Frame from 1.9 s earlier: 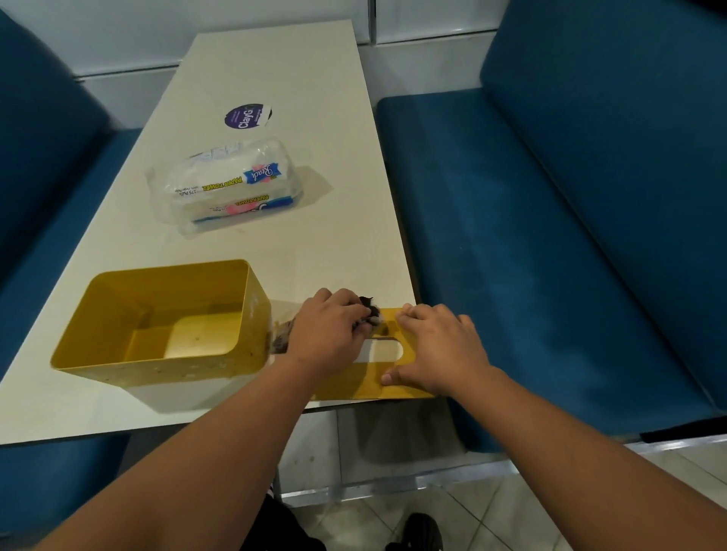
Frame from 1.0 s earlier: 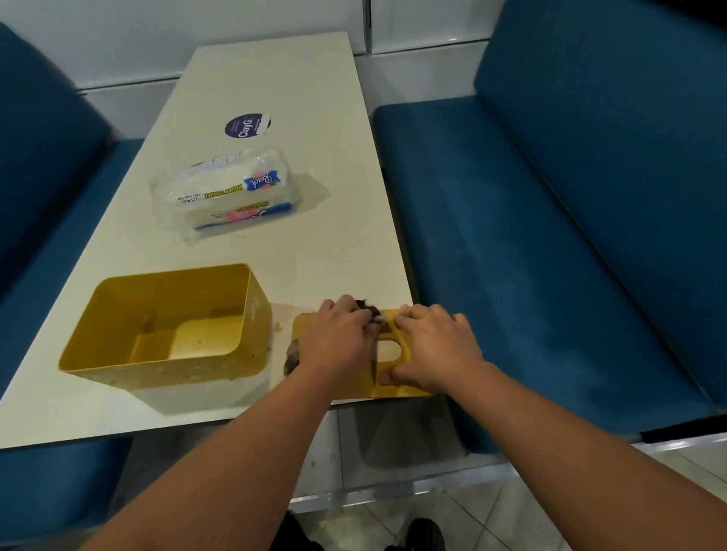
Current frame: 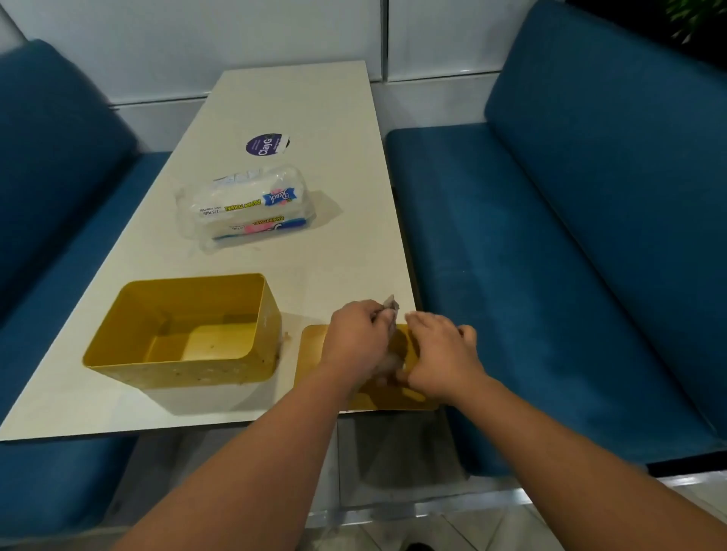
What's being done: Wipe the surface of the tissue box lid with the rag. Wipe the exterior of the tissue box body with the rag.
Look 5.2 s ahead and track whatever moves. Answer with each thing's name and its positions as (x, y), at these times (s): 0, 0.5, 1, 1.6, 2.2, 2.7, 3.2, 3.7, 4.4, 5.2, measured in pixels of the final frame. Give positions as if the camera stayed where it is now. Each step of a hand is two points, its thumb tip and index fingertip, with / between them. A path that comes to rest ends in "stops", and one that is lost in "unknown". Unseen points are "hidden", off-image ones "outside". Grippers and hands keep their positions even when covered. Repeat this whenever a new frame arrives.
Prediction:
grey rag: (391, 339) (446, 288) (401, 325) (415, 368) (418, 373) (411, 400) (463, 358) (397, 314) (119, 376) (85, 347)
left hand: (387, 303)/(390, 315) (382, 318)/(372, 302) (381, 371)/(357, 322) (381, 370)/(358, 321) (379, 365)/(355, 317) (377, 364)/(354, 318) (376, 365)/(351, 317) (385, 269)/(390, 254) (124, 353)/(144, 360) (79, 346)/(99, 338)
right hand: (384, 363)/(403, 307) (442, 289)/(448, 252) (404, 333)/(401, 319) (423, 387)/(417, 367) (426, 394)/(422, 379) (425, 433)/(416, 406) (467, 368)/(463, 359) (387, 286)/(376, 290) (245, 367)/(238, 335) (232, 298)/(227, 311)

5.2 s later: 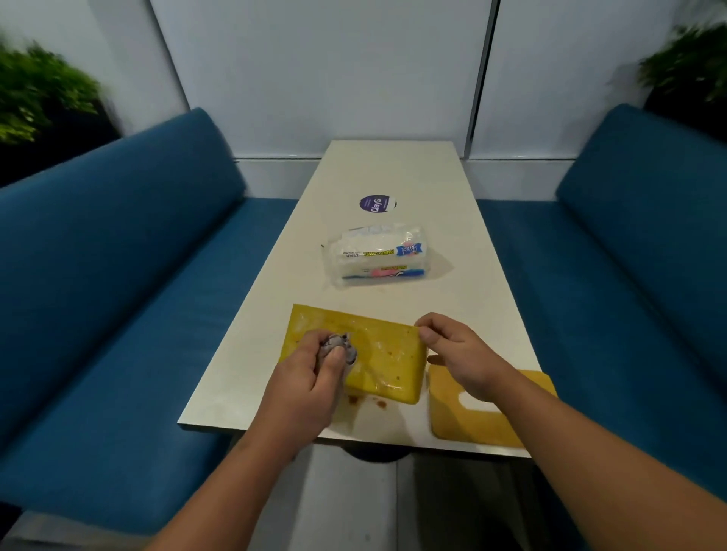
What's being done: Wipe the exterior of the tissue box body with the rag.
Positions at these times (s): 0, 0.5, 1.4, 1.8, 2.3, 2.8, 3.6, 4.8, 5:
grey rag: (337, 350) (418, 320) (374, 322) (375, 320) (354, 319) (337, 320) (328, 320) (276, 373) (297, 383)
left hand: (339, 348)/(342, 344) (422, 321)/(419, 304) (378, 317)/(372, 316) (378, 313)/(373, 317) (358, 310)/(354, 312) (338, 313)/(336, 313) (329, 314)/(326, 311) (281, 375)/(278, 365) (302, 389)/(296, 377)
right hand: (419, 329)/(410, 339) (421, 326)/(404, 327) (419, 330)/(407, 338) (412, 323)/(403, 330) (398, 320)/(385, 318) (397, 324)/(386, 324) (398, 326)/(385, 323) (396, 324)/(386, 325) (398, 319)/(386, 320)

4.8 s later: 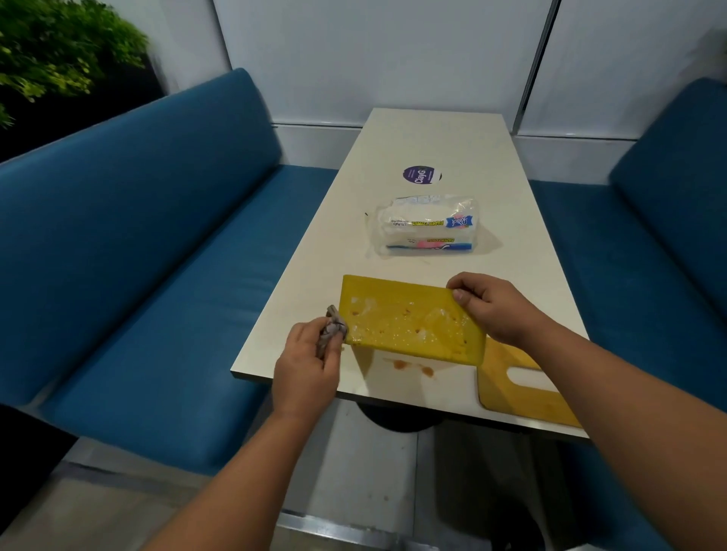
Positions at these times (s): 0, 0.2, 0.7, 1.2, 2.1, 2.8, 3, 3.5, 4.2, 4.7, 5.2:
grey rag: (332, 329) (351, 341) (373, 331) (455, 343) (439, 338) (383, 299) (362, 294) (352, 307) (395, 292) (377, 292) (393, 313)
left hand: (338, 332)/(333, 322) (356, 347)/(350, 336) (379, 336)/(371, 337) (463, 348)/(458, 343) (447, 342)/(440, 338) (388, 298)/(382, 293) (367, 290)/(361, 290) (357, 307)/(351, 304) (399, 294)/(394, 289) (385, 293)/(380, 282) (398, 316)/(394, 312)

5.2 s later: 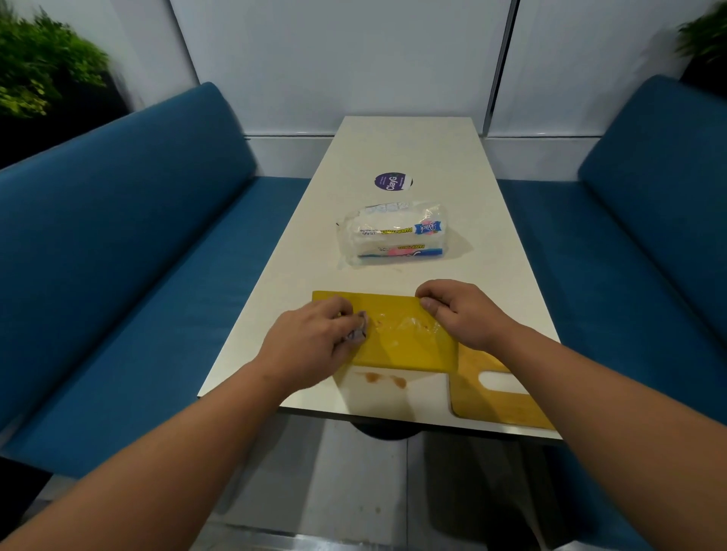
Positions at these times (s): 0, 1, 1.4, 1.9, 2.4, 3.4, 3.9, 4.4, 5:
grey rag: (356, 328) (378, 324) (390, 351) (387, 343) (388, 347) (371, 313) (377, 312) (417, 329) (428, 306)
left hand: (360, 332)/(358, 327) (384, 325)/(387, 321) (393, 354)/(396, 348) (393, 344)/(391, 342) (396, 350)/(390, 354) (392, 313)/(388, 305) (391, 315)/(389, 302) (421, 332)/(419, 324) (435, 302)/(441, 289)
right hand: (424, 298)/(413, 296) (424, 300)/(414, 297) (423, 299)/(413, 296) (423, 301)/(413, 298) (424, 302)/(414, 299) (443, 365)/(448, 283) (434, 378)/(450, 292) (436, 375)/(448, 295) (426, 367)/(442, 281)

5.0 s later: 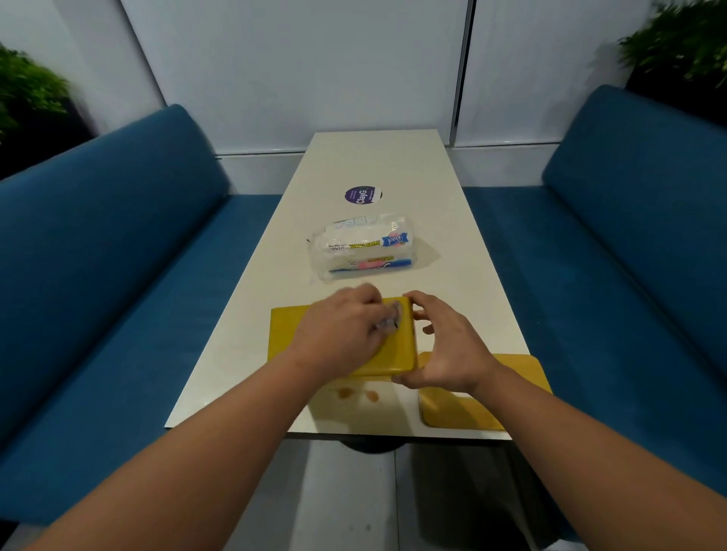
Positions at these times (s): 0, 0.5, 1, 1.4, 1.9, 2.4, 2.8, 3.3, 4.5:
grey rag: (389, 319) (403, 330) (361, 322) (332, 326) (288, 301) (301, 295) (311, 261) (256, 379) (336, 312)
yellow plastic tissue box body: (343, 340) (337, 335) (335, 329) (340, 334) (342, 338) (315, 342) (309, 326) (334, 316) (314, 295)
left hand: (394, 315)/(401, 302) (411, 335)/(421, 327) (369, 318)/(365, 311) (335, 319)/(334, 314) (296, 296)/(296, 278) (296, 287)/(291, 294) (307, 257)/(310, 262) (248, 318)/(263, 322) (336, 311)/(336, 286)
right hand: (390, 380)/(403, 293) (391, 375)/(399, 287) (383, 368)/(399, 284) (387, 371)/(403, 289) (391, 382)/(404, 295) (349, 388)/(360, 276) (329, 365)/(331, 264) (366, 370)/(379, 269) (338, 328)/(352, 252)

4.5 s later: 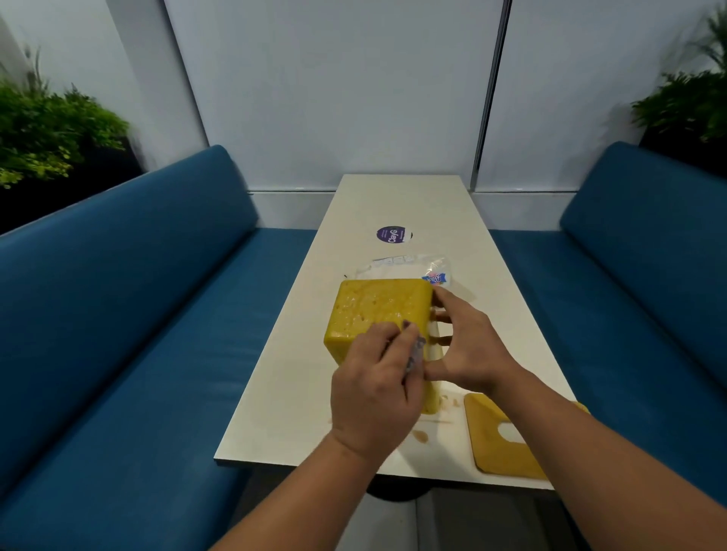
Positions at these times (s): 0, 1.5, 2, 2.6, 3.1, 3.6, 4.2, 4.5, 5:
grey rag: (413, 350) (333, 393) (322, 366) (401, 313) (381, 308) (351, 350) (344, 351) (347, 352) (350, 351)
yellow plastic tissue box body: (382, 332) (399, 345) (402, 360) (390, 360) (396, 354) (406, 346) (408, 358) (411, 365) (415, 365)
left hand: (415, 349)/(412, 325) (336, 337)/(350, 334) (337, 331)/(344, 319) (412, 312)/(400, 312) (394, 310)/(384, 308) (362, 356)/(363, 346) (363, 343)/(374, 321) (364, 343)/(367, 311) (368, 343)/(368, 310)
right hand: (407, 366)/(418, 293) (426, 395)/(437, 296) (425, 406)/(434, 312) (413, 405)/(415, 312) (418, 399)/(423, 304) (429, 390)/(438, 295) (430, 400)/(439, 306) (435, 410)/(442, 307) (426, 400)/(442, 311)

